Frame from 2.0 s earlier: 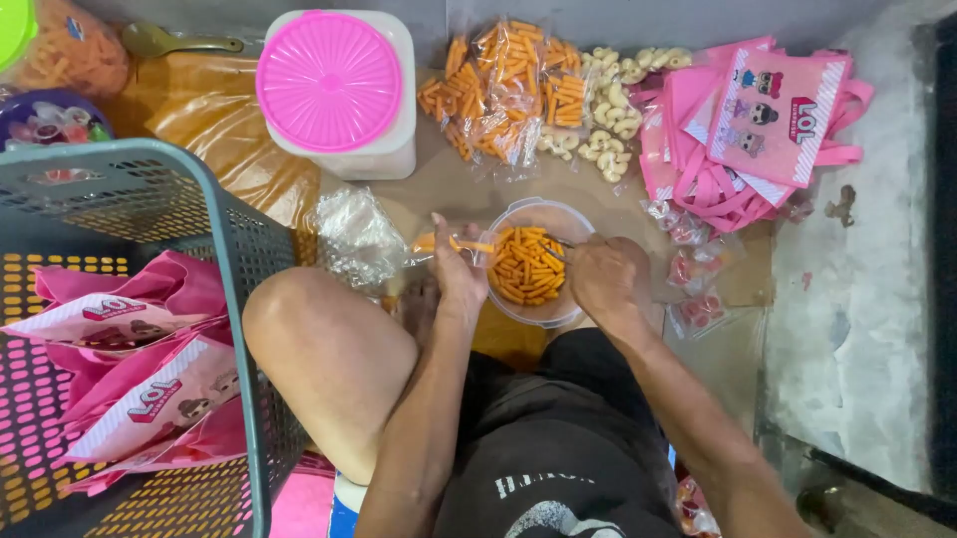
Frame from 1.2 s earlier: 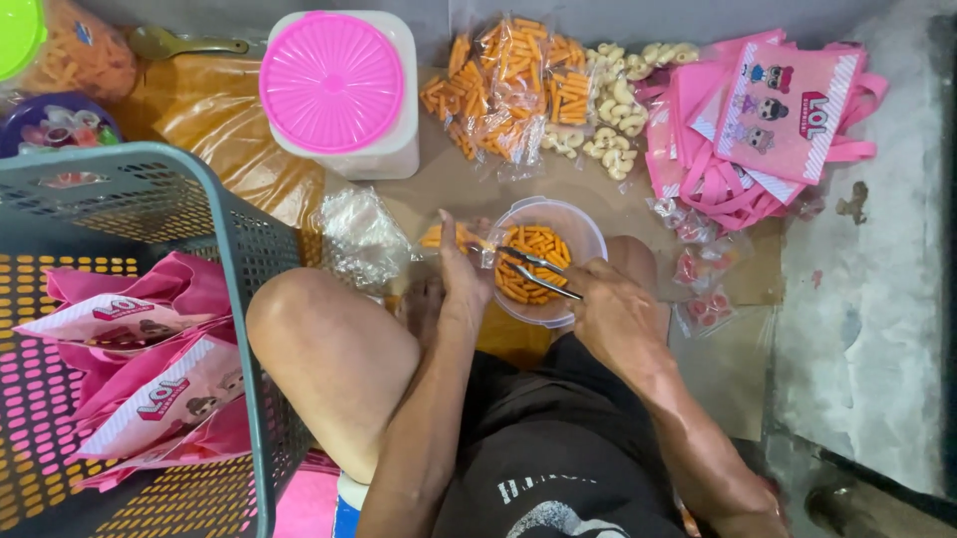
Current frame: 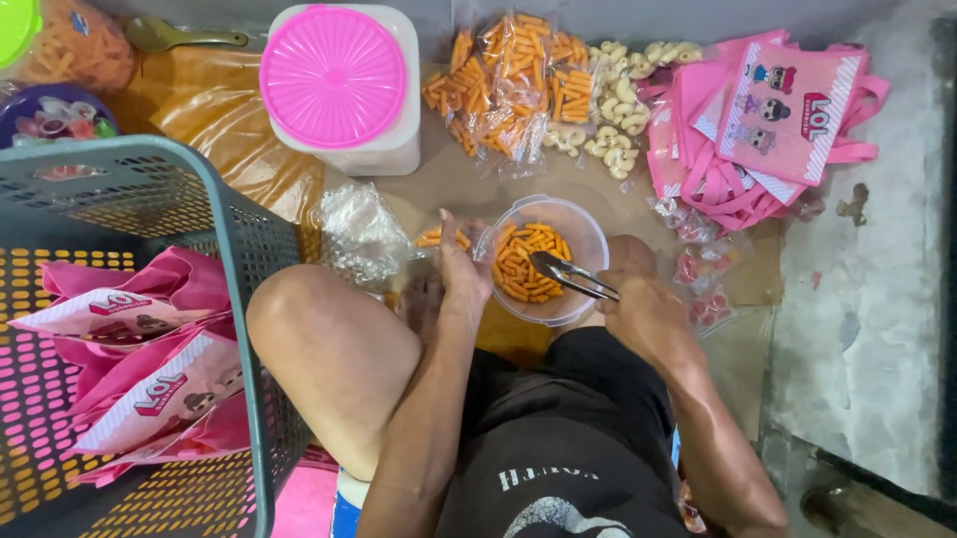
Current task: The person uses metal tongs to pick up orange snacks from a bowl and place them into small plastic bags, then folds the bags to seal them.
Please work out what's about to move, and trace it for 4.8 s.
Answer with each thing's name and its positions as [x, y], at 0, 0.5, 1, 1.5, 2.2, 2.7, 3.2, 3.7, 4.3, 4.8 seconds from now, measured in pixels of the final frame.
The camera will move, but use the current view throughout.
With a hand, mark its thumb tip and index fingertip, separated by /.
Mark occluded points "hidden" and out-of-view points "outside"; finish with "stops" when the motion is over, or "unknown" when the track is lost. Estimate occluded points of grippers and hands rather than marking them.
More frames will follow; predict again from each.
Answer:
metal tongs: [576, 278] [536, 269] [577, 263] [564, 270] [531, 267] [541, 271] [569, 270] [534, 287] [569, 264] [536, 260]
left hand: [447, 208]/[459, 228] [447, 211]/[470, 222] [444, 212]/[460, 226] [444, 213]/[454, 227] [446, 209]/[473, 219] [444, 203]/[468, 210] [461, 218]/[466, 224] [463, 216]/[468, 224] [468, 211]/[476, 230] [470, 209]/[492, 218]
right hand: [603, 302]/[594, 282] [564, 301]/[550, 271] [603, 283]/[593, 265] [598, 288]/[599, 282] [567, 304]/[557, 261] [564, 299]/[553, 265] [594, 298]/[584, 268] [548, 292]/[556, 289] [613, 292]/[598, 271] [577, 291]/[560, 269]

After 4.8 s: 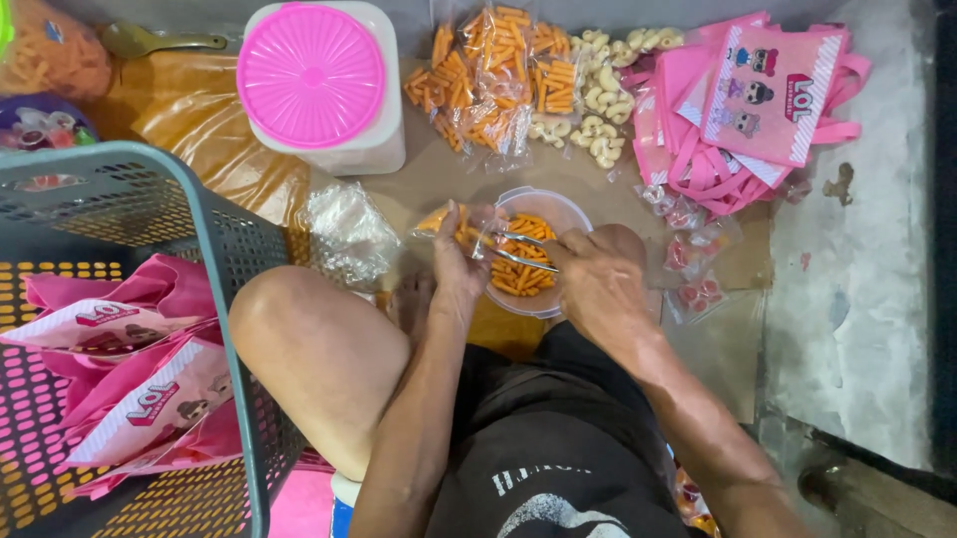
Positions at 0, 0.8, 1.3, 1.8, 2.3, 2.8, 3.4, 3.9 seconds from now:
metal tongs: [522, 250] [540, 267] [514, 253] [532, 245] [558, 257] [535, 253] [549, 265] [522, 268]
left hand: [455, 202]/[477, 210] [435, 206]/[456, 218] [451, 203]/[470, 220] [435, 203]/[450, 218] [427, 205]/[441, 219] [444, 202]/[464, 213] [436, 204]/[450, 217] [441, 204]/[454, 215]
right hand: [564, 279]/[545, 258] [577, 276]/[575, 269] [560, 276]/[545, 258] [551, 259]/[546, 254] [584, 280]/[567, 252] [564, 286]/[553, 251] [578, 284]/[569, 270] [545, 274]/[544, 279]

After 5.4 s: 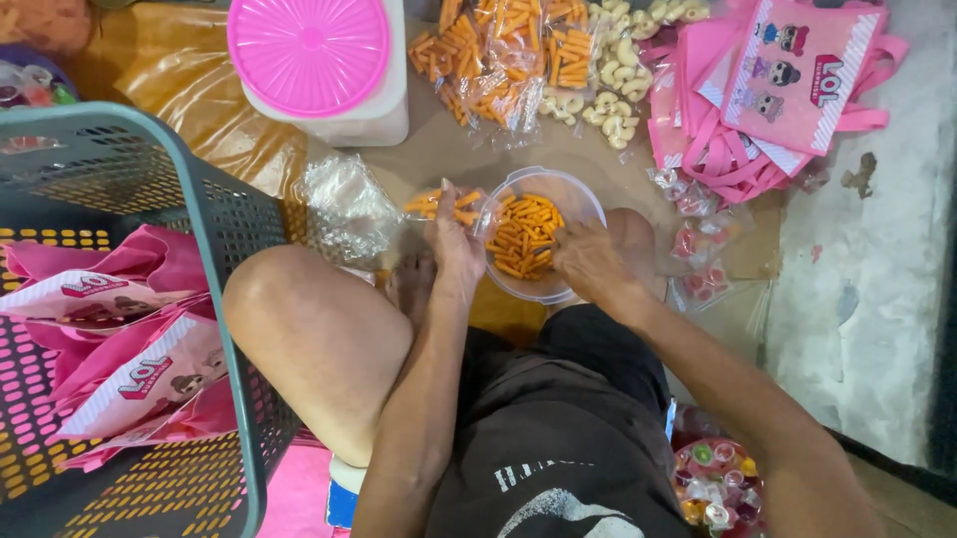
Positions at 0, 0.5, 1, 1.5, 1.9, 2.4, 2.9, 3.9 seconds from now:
metal tongs: [558, 239] [563, 234] [574, 234] [563, 245] [554, 254] [544, 264] stops
small clear plastic bag: [449, 206] [455, 210] [457, 202] [514, 199] [615, 248] [586, 261] stops
left hand: [447, 182]/[458, 196] [451, 181]/[468, 199] [442, 180]/[455, 190] [519, 190]/[528, 177] [496, 209]/[581, 171] [628, 242]/[619, 220] [602, 253]/[587, 219] [611, 254]/[593, 208]
right hand: [561, 249]/[560, 255] [612, 270]/[596, 241] [599, 289]/[610, 241] [549, 237]/[544, 237] [695, 216]/[699, 206] [649, 241]/[665, 212] [612, 244]/[624, 224] [625, 242]/[642, 234]

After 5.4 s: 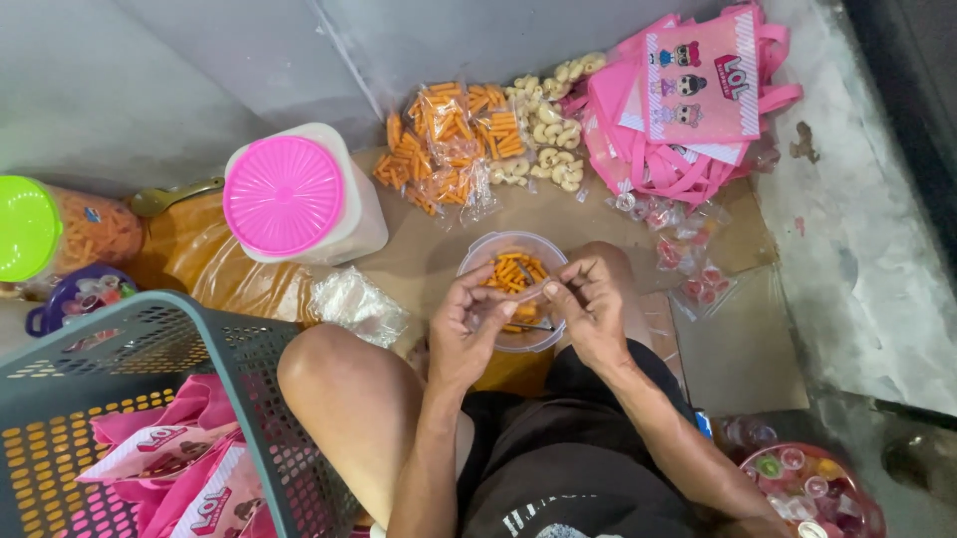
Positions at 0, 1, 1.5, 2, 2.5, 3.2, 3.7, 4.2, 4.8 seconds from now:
small clear plastic bag: [520, 306] [498, 327] [477, 235] [439, 95] stops
small clear plastic bag: hidden hidden hidden hidden hidden hidden hidden [361, 328] [308, 259]
left hand: [510, 305]/[490, 266] [457, 301]/[447, 282] [418, 304]/[369, 281] [211, 325]/[185, 313] [348, 312]/[333, 300] [349, 313]/[347, 311] [351, 316]/[344, 308] [368, 341]/[369, 341] [310, 250]/[304, 243]
right hand: [552, 285]/[567, 277] [476, 336]/[488, 329] [440, 231]/[463, 243] [529, 231]/[535, 213] [590, 266]/[603, 253] [588, 271]/[607, 254] [582, 270]/[601, 251] [581, 269]/[601, 251] [607, 255]/[635, 240]

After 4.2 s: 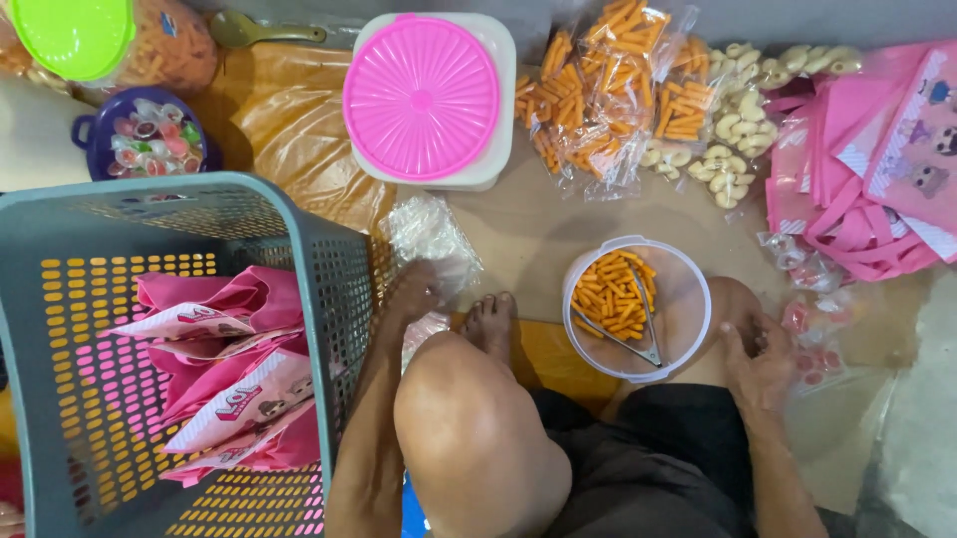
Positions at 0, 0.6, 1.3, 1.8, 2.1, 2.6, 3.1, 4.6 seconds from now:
metal tongs: [631, 327] [631, 327] [631, 327] [631, 327] [631, 327] [617, 337] [703, 343] hidden
small clear plastic bag: [437, 278] [487, 253] [655, 358] [663, 359] [693, 326] [587, 297] [572, 284] [584, 303]
left hand: [441, 296]/[441, 294] [495, 244]/[488, 230] [714, 404]/[718, 388] [663, 377]/[662, 361] [674, 372]/[634, 361] [581, 281]/[591, 268] [570, 264]/[578, 254] [554, 265]/[586, 274]
right hand: [727, 324]/[756, 312] [804, 348]/[839, 339] [710, 374]/[695, 382] [681, 364]/[676, 353] [717, 352]/[716, 336] [629, 350]/[649, 328] [760, 409]/[764, 379] [700, 345]/[694, 358]

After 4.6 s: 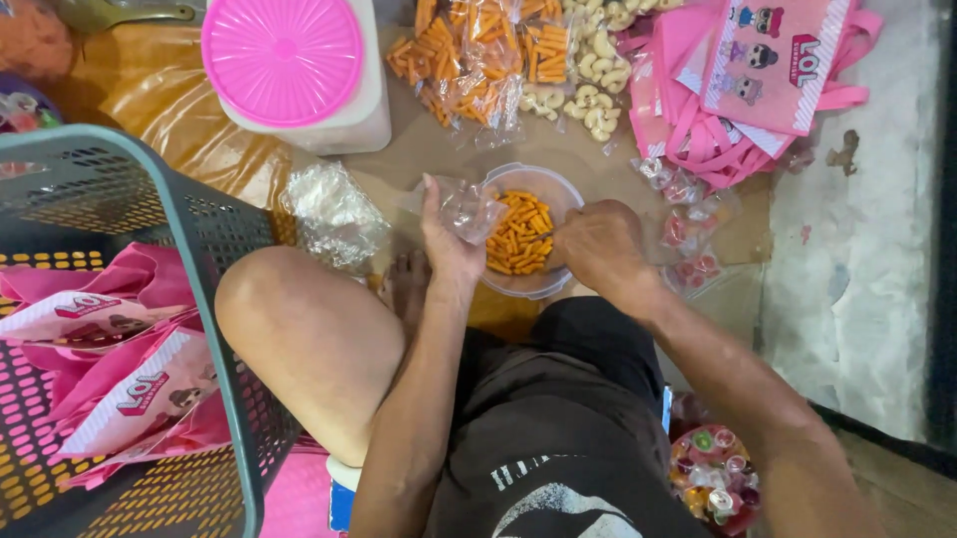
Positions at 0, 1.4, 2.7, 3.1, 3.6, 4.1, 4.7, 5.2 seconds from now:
metal tongs: hidden hidden [560, 246] [540, 253] [545, 249] [550, 244] [532, 244] [540, 242]
left hand: [420, 171]/[458, 183] [439, 176]/[449, 187] [439, 178]/[444, 194] [451, 179]/[451, 194] [453, 179]/[440, 188] [444, 180]/[438, 191] [441, 179]/[449, 195] [435, 182]/[440, 196]
right hand: [574, 241]/[573, 255] [561, 241]/[566, 245] [572, 274]/[589, 251] [560, 255]/[572, 257] [562, 247]/[563, 252] [567, 257]/[583, 248] [561, 267]/[564, 235] [555, 255]/[567, 250]

